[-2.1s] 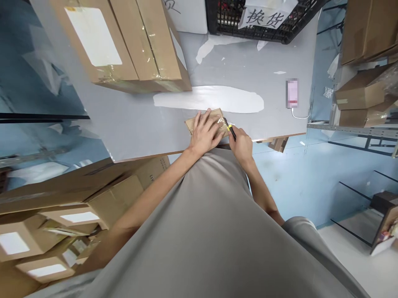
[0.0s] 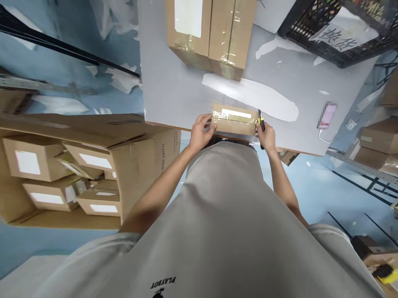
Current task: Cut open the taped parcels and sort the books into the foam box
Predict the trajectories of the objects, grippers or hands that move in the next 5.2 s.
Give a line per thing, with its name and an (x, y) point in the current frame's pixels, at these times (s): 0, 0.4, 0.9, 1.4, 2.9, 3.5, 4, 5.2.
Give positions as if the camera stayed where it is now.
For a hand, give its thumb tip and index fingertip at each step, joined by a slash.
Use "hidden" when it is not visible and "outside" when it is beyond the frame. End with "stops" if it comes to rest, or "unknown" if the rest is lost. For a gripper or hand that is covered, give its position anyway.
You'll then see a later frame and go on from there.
small taped cardboard box: (234, 120) (237, 123) (239, 122) (240, 121) (241, 123) (221, 116) (246, 115) (252, 123)
black and yellow utility knife: (252, 127) (241, 123) (229, 121) (230, 119) (267, 127) (262, 124) (272, 120) (244, 134)
left hand: (217, 125)/(215, 115) (221, 127)/(220, 110) (222, 127)/(223, 112) (223, 126)/(224, 111) (226, 121)/(223, 111) (203, 109)/(198, 102) (228, 119)/(225, 109) (237, 119)/(237, 116)

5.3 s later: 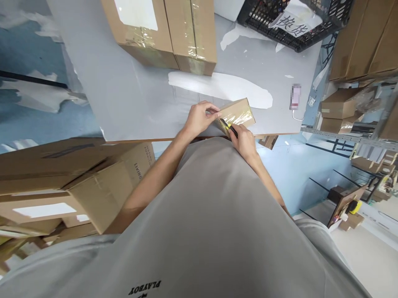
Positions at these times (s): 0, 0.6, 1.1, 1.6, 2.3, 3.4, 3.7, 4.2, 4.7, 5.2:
black and yellow utility knife: (231, 128) (228, 132) (230, 137) (257, 119) (254, 125) (251, 126) (251, 128) (251, 134) (258, 125) (263, 119)
left hand: (220, 115)/(220, 113) (220, 116)/(221, 116) (218, 111)/(218, 111) (218, 108)/(220, 106) (246, 123)/(247, 115) (243, 134)/(248, 122) (242, 135)/(248, 123) (241, 135)/(247, 123) (239, 136)/(243, 124) (233, 130)/(225, 109)
right hand: (230, 130)/(228, 126) (228, 133)/(228, 132) (232, 141)/(231, 141) (255, 119)/(253, 120) (251, 126)/(248, 123) (252, 130)/(249, 129) (253, 131)/(250, 131) (252, 136)/(249, 136) unknown

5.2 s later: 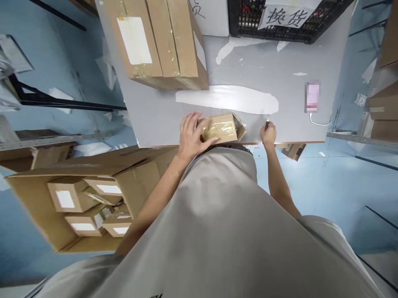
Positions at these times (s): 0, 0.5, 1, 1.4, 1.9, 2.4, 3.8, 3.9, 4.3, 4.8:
small taped cardboard box: (222, 129) (219, 129) (215, 124) (194, 122) (211, 120) (210, 124) (213, 118) (213, 120) (214, 124) (208, 121)
black and yellow utility knife: (267, 125) (267, 117) (252, 128) stops
white foam wrapping sheet: hidden hidden hidden hidden hidden (182, 125) (182, 125) (182, 125) (182, 125) (191, 121)
left hand: (218, 138)/(210, 118) (200, 136)/(194, 126) (192, 127)/(195, 126) (186, 121)/(188, 120) (206, 130)/(205, 122) (206, 139)/(209, 137) (211, 130)/(217, 128) (208, 131)/(211, 129) (207, 130)/(210, 135) (188, 127)/(190, 129)
right hand: (265, 127)/(267, 123) (259, 122)/(262, 117) (229, 123)/(230, 115) (218, 119)/(219, 118) (238, 116)/(239, 110) (224, 121)/(219, 111) (216, 124)/(213, 113) (215, 124)/(215, 118) (214, 123)/(217, 123) (221, 121)/(224, 124)

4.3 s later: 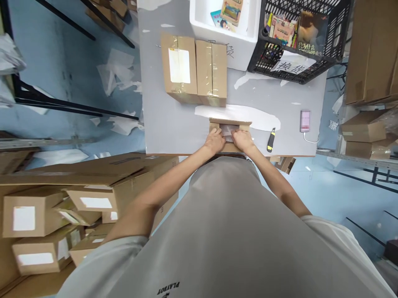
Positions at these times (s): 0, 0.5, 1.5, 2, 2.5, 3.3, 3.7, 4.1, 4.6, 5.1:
small taped cardboard box: (229, 136) (227, 133) (232, 137) (232, 136) (232, 136) (234, 134) (241, 137) (240, 133) (231, 125) (231, 125)
white foam wrapping sheet: (228, 132) (232, 132) (256, 121) (260, 126) (259, 123) (245, 131) (239, 134) (239, 134) (239, 134) hidden
small pink picture book: hidden (224, 137) (236, 136) hidden hidden (221, 135) (215, 117) (220, 118) (234, 115) (239, 123)
left hand: (225, 141)/(225, 146) (210, 137)/(209, 140) (230, 136)/(230, 131) (241, 134)/(241, 129) (236, 137)/(237, 136) (208, 140)/(207, 142) (210, 125)/(202, 130) (214, 126)/(202, 132) (231, 126)/(228, 128) (226, 125)/(223, 120)
right hand: (233, 135)/(233, 135) (241, 134)/(240, 136) (273, 122)/(271, 130) (278, 125)/(278, 134) (276, 123)/(276, 128) (232, 138)/(229, 137) (255, 140)/(258, 140) (252, 134)/(250, 129) (227, 129)/(229, 119) (250, 121)/(240, 121)

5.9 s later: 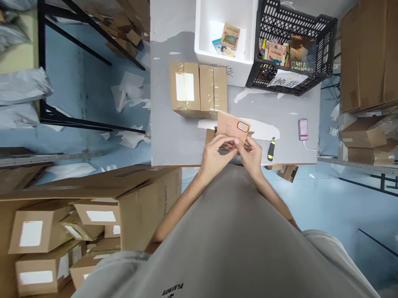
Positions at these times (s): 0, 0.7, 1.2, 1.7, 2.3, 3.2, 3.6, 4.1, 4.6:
small pink picture book: (233, 129) (229, 132) (234, 136) (227, 134) (228, 132) (232, 127) (231, 131) (221, 125) (231, 130)
left hand: (241, 147)/(238, 141) (226, 137)/(224, 139) (227, 140)/(220, 131) (225, 137)/(221, 139) (227, 137)/(228, 137) (234, 142)/(231, 132) (220, 135)/(220, 133) (218, 132)/(215, 132) (224, 135)/(218, 128)
right hand: (234, 139)/(232, 140) (240, 137)/(242, 126) (240, 137)/(235, 133) (239, 137)/(241, 126) (235, 136)/(235, 132) (232, 135)/(228, 131) (237, 135)/(232, 133) (239, 132)/(237, 122) (236, 133)/(231, 131)

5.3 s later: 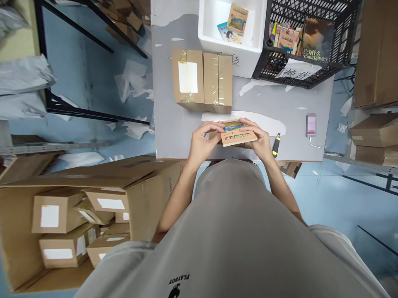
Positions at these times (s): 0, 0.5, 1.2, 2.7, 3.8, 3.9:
left hand: (226, 131)/(222, 133) (227, 129)/(225, 125) (217, 123)/(223, 129) (229, 132)/(226, 129) (231, 129)/(228, 129) (234, 132)/(233, 130)
right hand: (240, 132)/(239, 131) (244, 128)/(243, 121) (243, 132)/(240, 134) (249, 128)/(245, 124) (246, 130)/(245, 123) (239, 133)/(239, 125)

